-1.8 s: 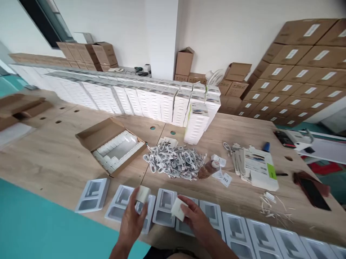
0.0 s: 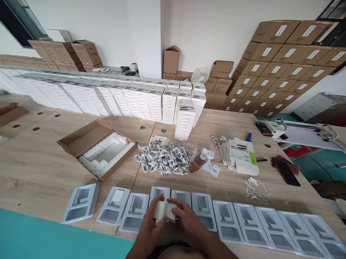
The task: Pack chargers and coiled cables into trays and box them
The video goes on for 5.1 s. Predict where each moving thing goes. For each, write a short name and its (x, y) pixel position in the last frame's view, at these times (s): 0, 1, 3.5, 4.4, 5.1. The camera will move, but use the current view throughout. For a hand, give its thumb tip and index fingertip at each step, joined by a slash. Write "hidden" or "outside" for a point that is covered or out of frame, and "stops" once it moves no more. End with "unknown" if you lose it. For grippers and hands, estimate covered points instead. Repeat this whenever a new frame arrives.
white charger: (161, 210) (139, 198) stops
white charger: (171, 211) (175, 212) (161, 192) stops
white charger: hidden hidden hidden (183, 207) (184, 195)
white charger: hidden hidden hidden (183, 217) (224, 225)
left hand: (160, 214)/(158, 195) (173, 219)/(176, 196) unknown

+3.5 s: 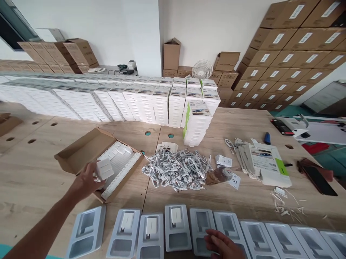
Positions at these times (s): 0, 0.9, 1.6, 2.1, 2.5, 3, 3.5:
white charger: hidden (209, 245) (201, 215) (203, 212) (206, 215) stops
white charger: hidden outside outside outside outside outside (233, 220)

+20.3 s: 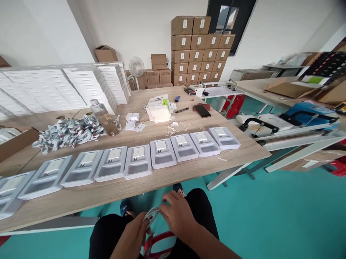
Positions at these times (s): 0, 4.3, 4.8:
coiled white cable: (151, 216) (70, 180) (70, 180)
right hand: (163, 210)/(163, 214) (148, 201)/(148, 208) (151, 207)/(146, 194)

